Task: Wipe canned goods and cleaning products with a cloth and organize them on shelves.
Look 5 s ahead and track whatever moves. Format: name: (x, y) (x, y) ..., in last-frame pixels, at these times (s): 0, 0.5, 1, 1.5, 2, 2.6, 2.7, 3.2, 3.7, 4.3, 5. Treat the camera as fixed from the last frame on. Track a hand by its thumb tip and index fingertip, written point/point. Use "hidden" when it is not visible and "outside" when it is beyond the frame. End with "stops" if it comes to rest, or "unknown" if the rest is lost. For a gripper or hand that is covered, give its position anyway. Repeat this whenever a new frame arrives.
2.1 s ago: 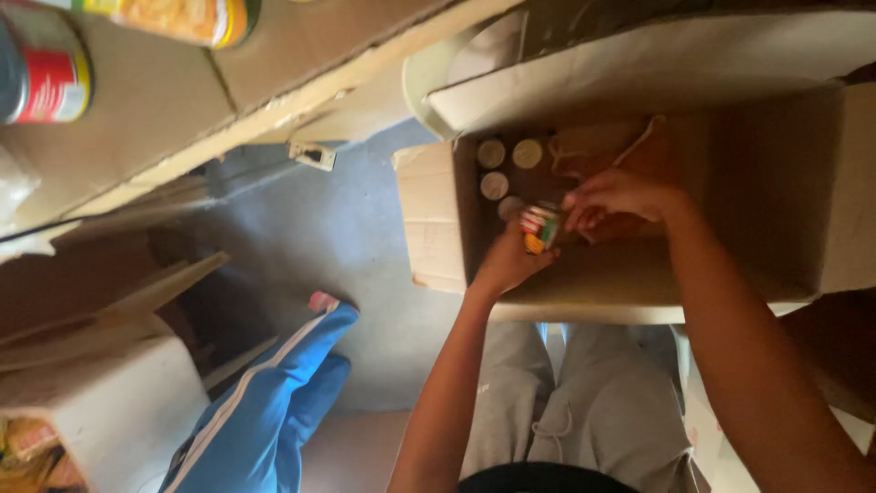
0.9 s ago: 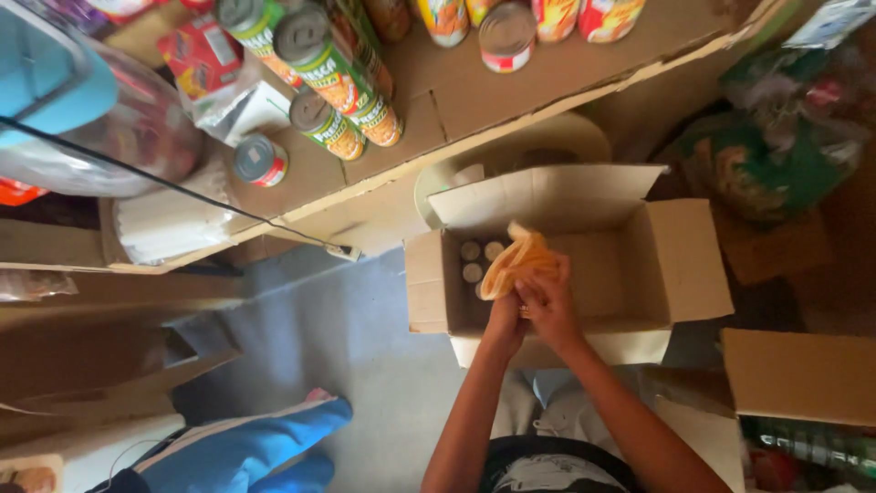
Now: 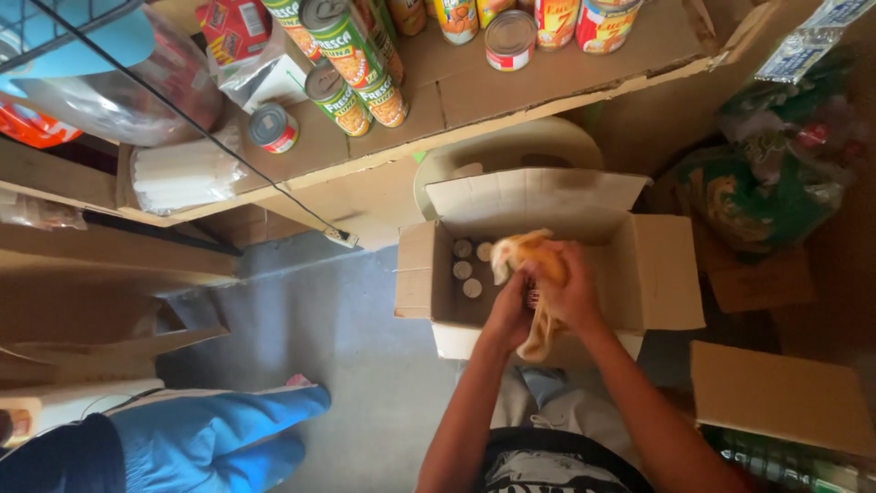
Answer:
orange cloth: (534, 274) (581, 260) (571, 251) (561, 224) (534, 240) (596, 234) (597, 206) (547, 209) (545, 256) stops
red Young's Town sardine can: (531, 293) (536, 266) (552, 282) (552, 262) (530, 249) (504, 234) (518, 234) (528, 247) (523, 237) outside hidden
left hand: (525, 267)/(547, 263) (520, 262)/(546, 254) (550, 289)/(546, 240) (573, 288)/(536, 230) (511, 233)/(528, 216) (515, 228)/(506, 213) (543, 250)/(509, 205) (545, 273)/(512, 221) (516, 238)/(505, 212) outside outside
right hand: (531, 265)/(544, 247) (632, 213)/(603, 198) (551, 216)/(567, 207) (544, 232)/(560, 213) (534, 275)/(535, 229) (598, 242)/(602, 210) (591, 215)/(592, 185) (527, 226)/(541, 209) (525, 233)/(521, 205) outside unknown

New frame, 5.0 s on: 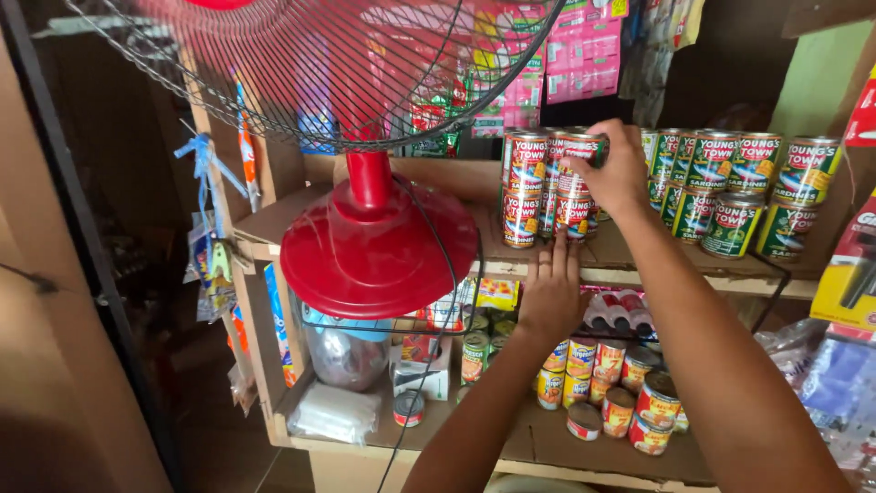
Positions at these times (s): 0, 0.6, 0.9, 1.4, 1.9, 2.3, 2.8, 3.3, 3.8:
left hand: (590, 295)/(569, 238) (590, 298)/(576, 247) (555, 455)/(545, 421) outside outside outside outside outside outside
right hand: (568, 162)/(597, 133) (651, 201)/(680, 161) (686, 447)/(729, 439) outside outside outside outside outside outside

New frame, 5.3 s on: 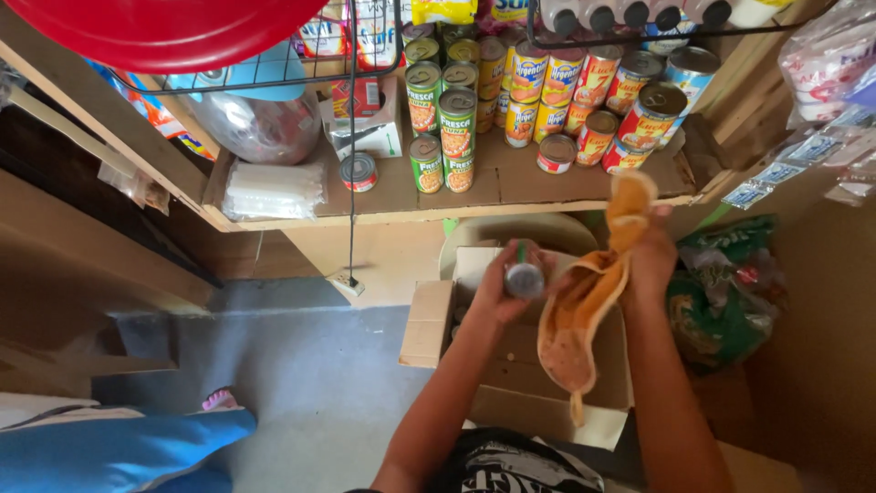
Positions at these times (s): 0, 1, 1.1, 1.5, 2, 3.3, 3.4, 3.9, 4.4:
orange cloth: (589, 301) (596, 275) (568, 292) (573, 245) (660, 190) (559, 274) (554, 319) (515, 306) (502, 290)
red Young's Town sardine can: (523, 273) (544, 267) (549, 259) (546, 264) (655, 29) hidden hidden hidden hidden
left hand: (513, 243)/(531, 248) (528, 237)/(530, 236) (533, 230)/(560, 224) (526, 224)/(549, 234) (705, 62)/outside (516, 241)/(513, 183) (503, 284)/(502, 236) (469, 302)/(468, 297) (465, 295)/(461, 289)
right hand: (640, 226)/(620, 229) (616, 245)/(597, 241) (563, 269)/(565, 237) (599, 242)/(588, 245) (621, 173)/(645, 71) (580, 243)/(561, 223) (559, 298)/(537, 283) (501, 298)/(511, 277) (485, 292)/(479, 280)

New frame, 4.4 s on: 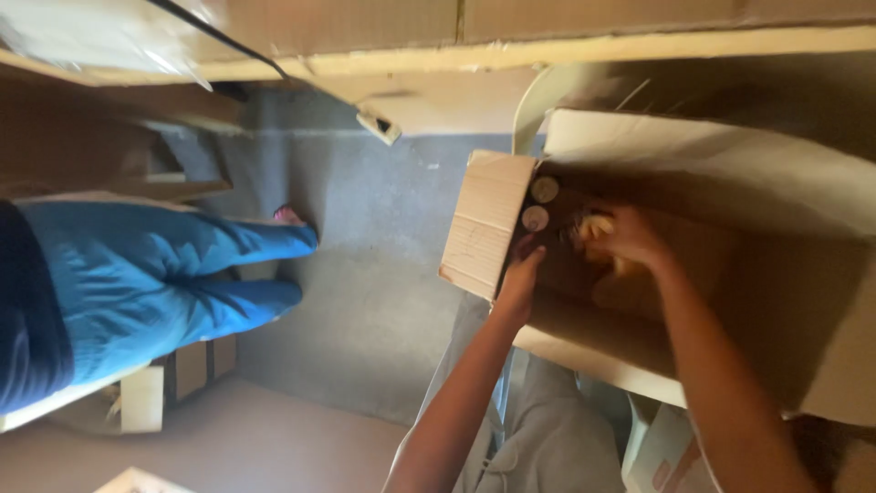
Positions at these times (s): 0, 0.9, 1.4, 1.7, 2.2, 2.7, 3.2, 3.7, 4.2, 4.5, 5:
orange cloth: (609, 260) (710, 412) outside (765, 404) (856, 414) (812, 397) (731, 411) (708, 420) (698, 406) (800, 455) (715, 414)
left hand: (543, 251)/(539, 237) (673, 245)/(720, 289) (858, 404)/(857, 313) (767, 286)/(833, 312) (773, 283)/(840, 300) (679, 251)/(743, 267) (634, 244)/(705, 274) (631, 221)/(685, 241) (638, 225)/(686, 255) (732, 352)/(691, 276) (699, 315)/(702, 270)
right hand: (579, 257)/(573, 232) outside/(859, 324) outside outside outside (855, 353)/outside (761, 396)/(772, 385) (762, 363)/(784, 339) (692, 425)/(666, 367) outside (760, 413)/(737, 335)

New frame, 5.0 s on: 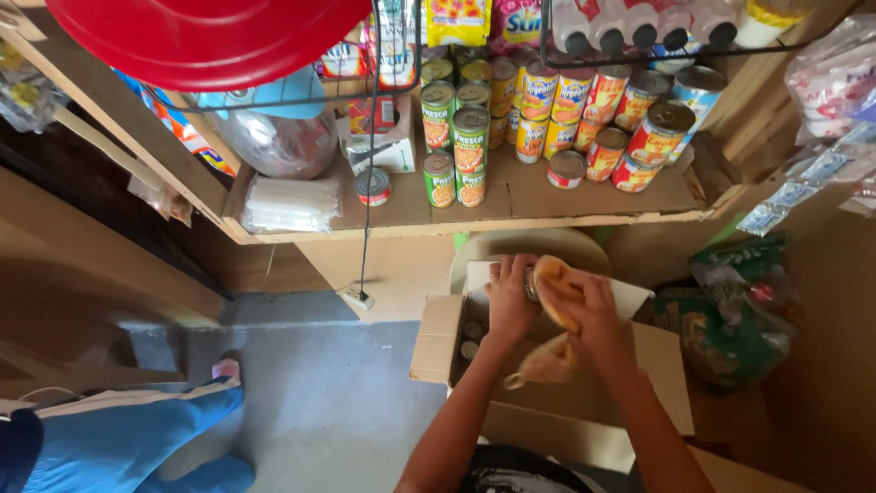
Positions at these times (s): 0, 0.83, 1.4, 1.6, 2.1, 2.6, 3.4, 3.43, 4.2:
orange cloth: (554, 322) (831, 258) outside outside outside (843, 122) (843, 122) (845, 123) (861, 84)
green Young's Town sardine can: (534, 281) outside outside outside outside outside outside outside outside
left hand: (544, 288)/(535, 264) outside outside unknown
right hand: (575, 320)/(545, 277) outside outside outside outside outside outside outside outside

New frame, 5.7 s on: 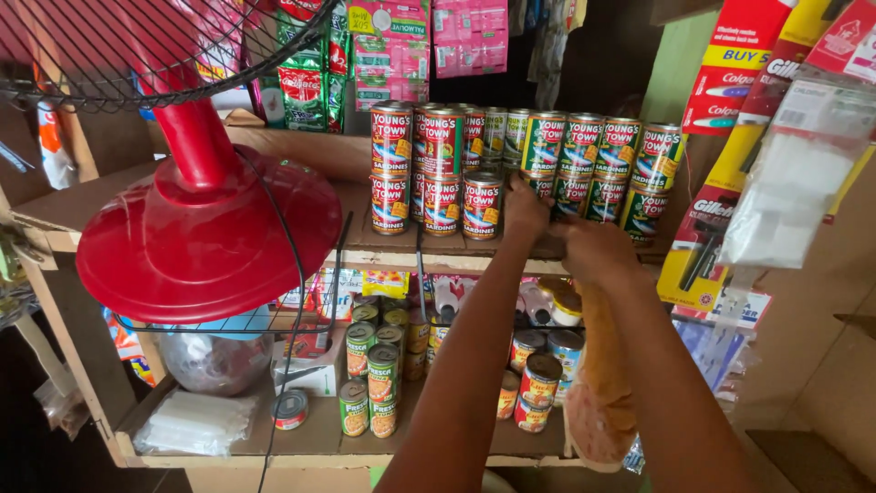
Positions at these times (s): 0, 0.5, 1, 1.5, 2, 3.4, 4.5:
orange cloth: (602, 377) (569, 368) (567, 375) outside outside outside outside
green Young's Town sardine can: (539, 192) (534, 190) (525, 209) hidden hidden hidden hidden
left hand: (553, 199)/(512, 169) (542, 199)/(510, 168) (537, 437)/(536, 382) outside outside outside outside
right hand: (572, 253)/(547, 232) (560, 254)/(540, 229) (585, 343)/(610, 331) outside outside outside outside

